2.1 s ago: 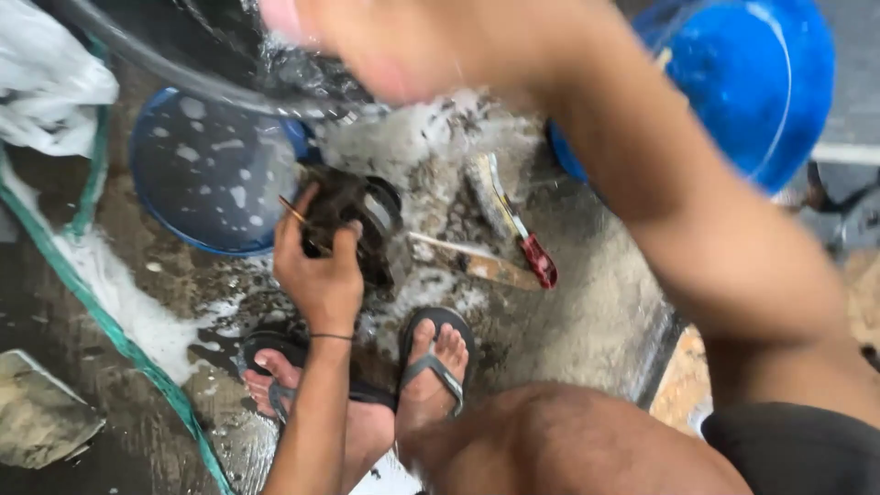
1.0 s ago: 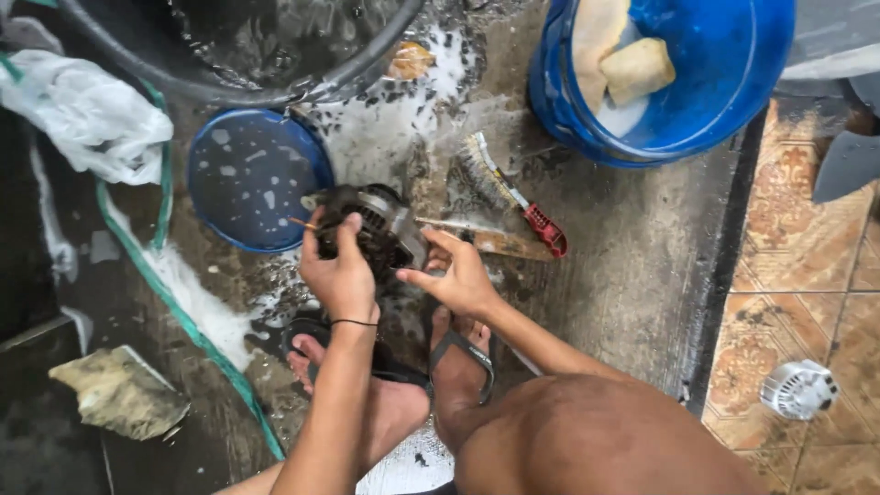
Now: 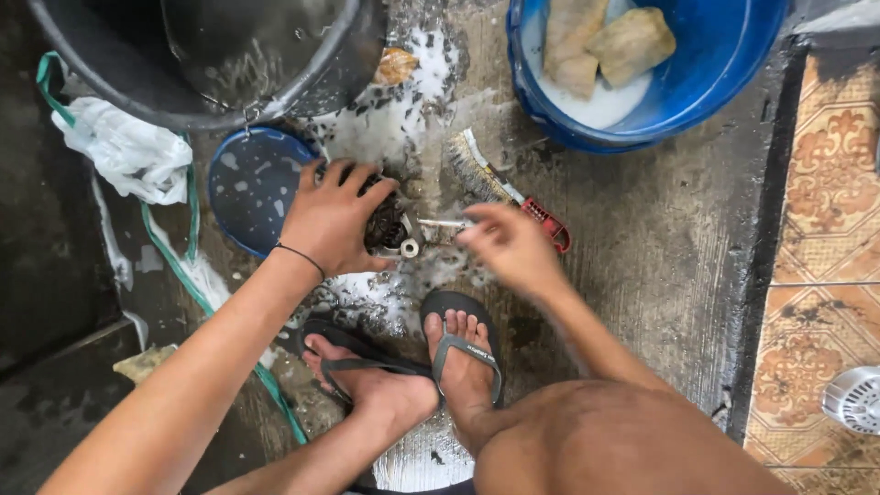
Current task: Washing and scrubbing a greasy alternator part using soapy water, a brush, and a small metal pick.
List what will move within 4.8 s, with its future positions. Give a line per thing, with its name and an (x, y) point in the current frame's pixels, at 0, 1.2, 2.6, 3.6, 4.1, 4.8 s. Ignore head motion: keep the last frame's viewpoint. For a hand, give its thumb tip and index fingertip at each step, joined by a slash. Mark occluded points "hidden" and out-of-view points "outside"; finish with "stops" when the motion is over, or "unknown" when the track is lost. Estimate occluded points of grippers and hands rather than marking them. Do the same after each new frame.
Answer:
greasy metal alternator: (381, 220) (361, 192) (368, 186) (371, 182) (380, 179) (381, 182)
red-handled wire brush: (509, 193) (595, 156) (675, 128) (451, 197) (456, 201) (451, 219)
left hand: (381, 260)/(388, 186) (376, 226)/(347, 167) (383, 209)/(371, 159) (373, 217)/(374, 143) (399, 207)/(392, 154) (393, 176)/(394, 162)
right hand: (457, 250)/(460, 216) (618, 210)/(601, 179) (661, 171)/(653, 165) (445, 220)/(446, 246) (451, 225)/(452, 250) (449, 243)/(451, 255)

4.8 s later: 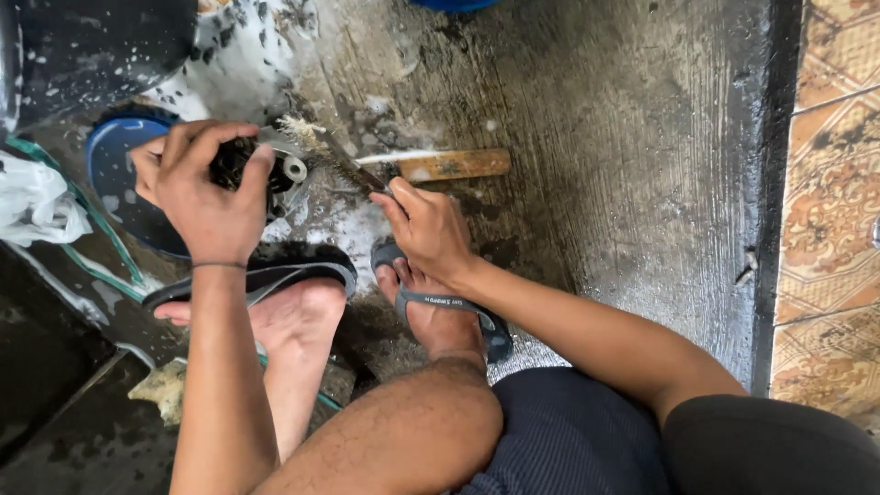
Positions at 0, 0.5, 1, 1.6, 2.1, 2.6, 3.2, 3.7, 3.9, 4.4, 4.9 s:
greasy metal alternator: (257, 169) (243, 160) (259, 179) (246, 170) (261, 165) (266, 174) (256, 174) (254, 177) (255, 180) (245, 172) (276, 194)
red-handled wire brush: (363, 175) (345, 165) (358, 165) (344, 150) (366, 166) (340, 117) (370, 163) (363, 151) (327, 109) (349, 160) (475, 166)
left hand: (268, 154)/(260, 137) (238, 139)/(236, 140) (237, 141)/(240, 142) (227, 132)/(226, 138) (238, 130)/(243, 128) (250, 150)/(251, 141) (234, 150)/(240, 140) (232, 150)/(240, 138) (240, 149)/(246, 139) (221, 144)/(229, 136) (245, 202)/(222, 154)
right hand: (380, 200)/(392, 211) (370, 203)/(394, 231) (371, 201)/(390, 235) (369, 197)/(379, 224) (378, 204)/(401, 235) (339, 155)/(363, 195) (351, 191)/(374, 223) (342, 184)/(371, 218) (325, 157)/(351, 192) (355, 191)/(374, 215) (504, 202)/(496, 235)

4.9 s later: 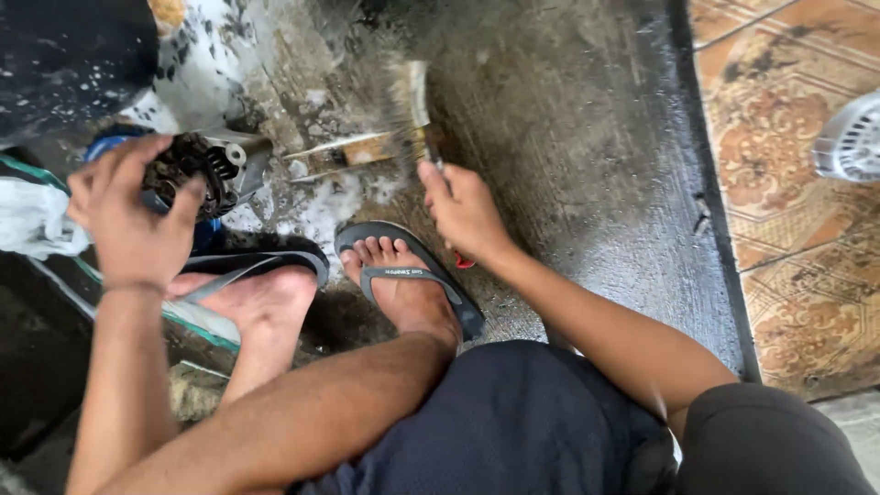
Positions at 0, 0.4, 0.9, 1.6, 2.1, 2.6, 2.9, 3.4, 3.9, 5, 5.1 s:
greasy metal alternator: (206, 170) (177, 215) (177, 215) (201, 130) (205, 113) (263, 128) (305, 132) (294, 136) (256, 142) (276, 151) (269, 151)
red-handled wire brush: (429, 154) (532, 113) hidden (443, 65) (391, 37) (334, 19) stops
left hand: (189, 184)/(165, 141) (158, 323)/(133, 255) (166, 294)/(142, 254) (210, 159)/(228, 168) (198, 137)/(221, 150) (235, 142)/(240, 142) (262, 161)/(286, 164) (251, 157)/(289, 168) (250, 193)/(215, 183) (319, 178)/(276, 133) (316, 175)/(274, 133)
right hand: (425, 171)/(428, 206) (507, 162)/(511, 198) outside/(245, 469) outside outside outside outside outside outside (342, 98)/(336, 67) (364, 70)/(362, 47)

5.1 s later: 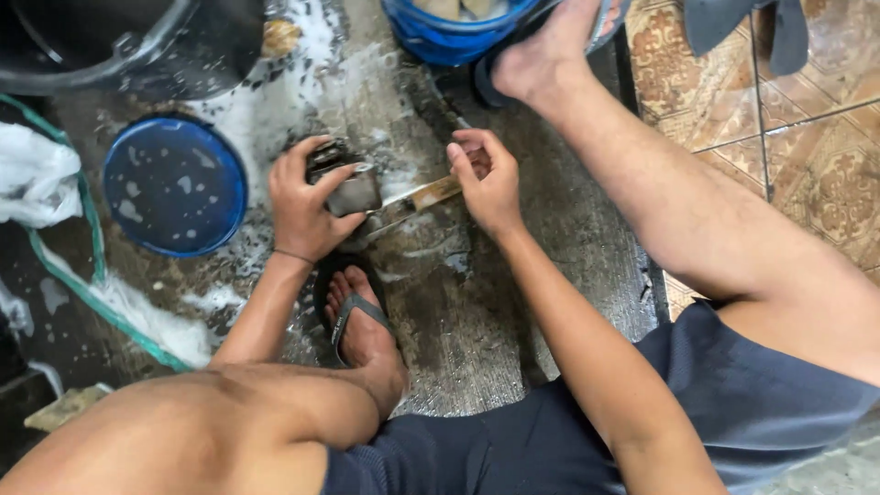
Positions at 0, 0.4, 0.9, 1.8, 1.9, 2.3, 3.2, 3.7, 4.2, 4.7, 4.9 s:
greasy metal alternator: (344, 182) (341, 174) (335, 170) (340, 152) (340, 154) (345, 150) (333, 142) stops
red-handled wire brush: (454, 124) (471, 133) (471, 141) (461, 104) stops
long pale yellow sponge: (437, 7) (437, 7) (437, 7) outside outside outside (388, 118) (413, 155) (412, 161) outside outside
left hand: (367, 213)/(362, 169) (364, 197)/(358, 155) (358, 190)/(339, 148) (366, 178)/(338, 132) (365, 180)/(339, 134) (368, 178)/(345, 133) (373, 167)/(346, 128) (371, 167)/(343, 126) (370, 165)/(343, 122) (362, 171)/(340, 127) (362, 167)/(340, 125)
right hand: (453, 150)/(455, 135) (467, 163)/(483, 133) (478, 180)/(485, 140) outside outside outside (367, 141)/(375, 78) (380, 161)/(401, 123) (394, 172)/(401, 122) outside (482, 117)/(507, 86)

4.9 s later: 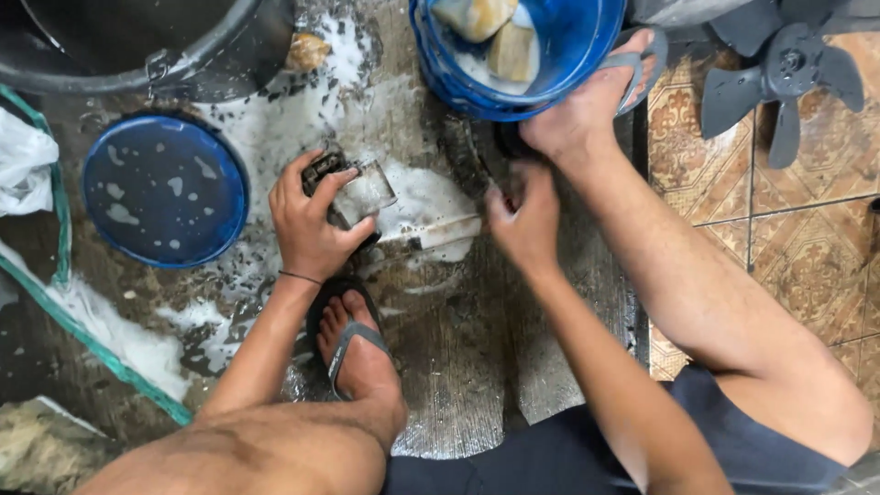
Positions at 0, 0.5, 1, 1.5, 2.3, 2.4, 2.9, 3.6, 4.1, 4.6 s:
greasy metal alternator: (349, 190) (354, 191) (351, 190) (336, 189) (327, 183) stops
red-handled wire brush: (492, 182) (488, 201) (473, 220) (426, 223) (379, 188) (372, 180) (382, 209) (379, 193) (364, 165) (397, 202)
left hand: (370, 215)/(355, 174) (358, 196)/(361, 169) (373, 213)/(354, 171) (364, 203)/(338, 169) (356, 202)/(337, 167) stops
right hand: (498, 185)/(526, 160) (488, 230)/(497, 222) (455, 247)/(463, 218) (430, 258)/(421, 213) (408, 226)/(391, 172) (408, 222)/(392, 169) (423, 234)/(400, 180) (426, 236)/(400, 171) (411, 214)/(392, 166) (425, 229)/(414, 176)

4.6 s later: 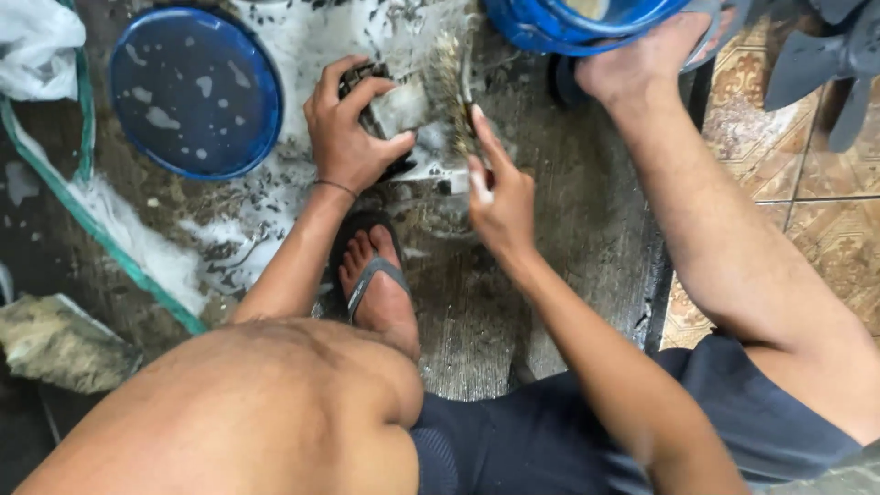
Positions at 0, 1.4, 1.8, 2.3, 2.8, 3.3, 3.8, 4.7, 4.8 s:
greasy metal alternator: (388, 109) (382, 111) (392, 112) (383, 114) (397, 126) (403, 114) (398, 125) (408, 126) (409, 126)
red-handled wire brush: (470, 121) (463, 145) (471, 136) (446, 129) (453, 145) (463, 148) (469, 120) (489, 151) (485, 130)
left hand: (407, 133)/(395, 96) (401, 135)/(394, 96) (403, 140)/(398, 100) (407, 144)/(401, 107) (414, 163)/(413, 121) (415, 145)/(413, 105) (411, 152)/(408, 113) (421, 157)/(416, 117) (418, 156)/(414, 116)
right hand: (478, 167)/(479, 107) (464, 157)/(460, 181) (469, 132)/(460, 145) (447, 124)/(450, 155) (462, 141)/(459, 175) (462, 153)/(469, 188) (469, 133)/(465, 164) (490, 169)/(493, 182) (485, 157)/(489, 169)

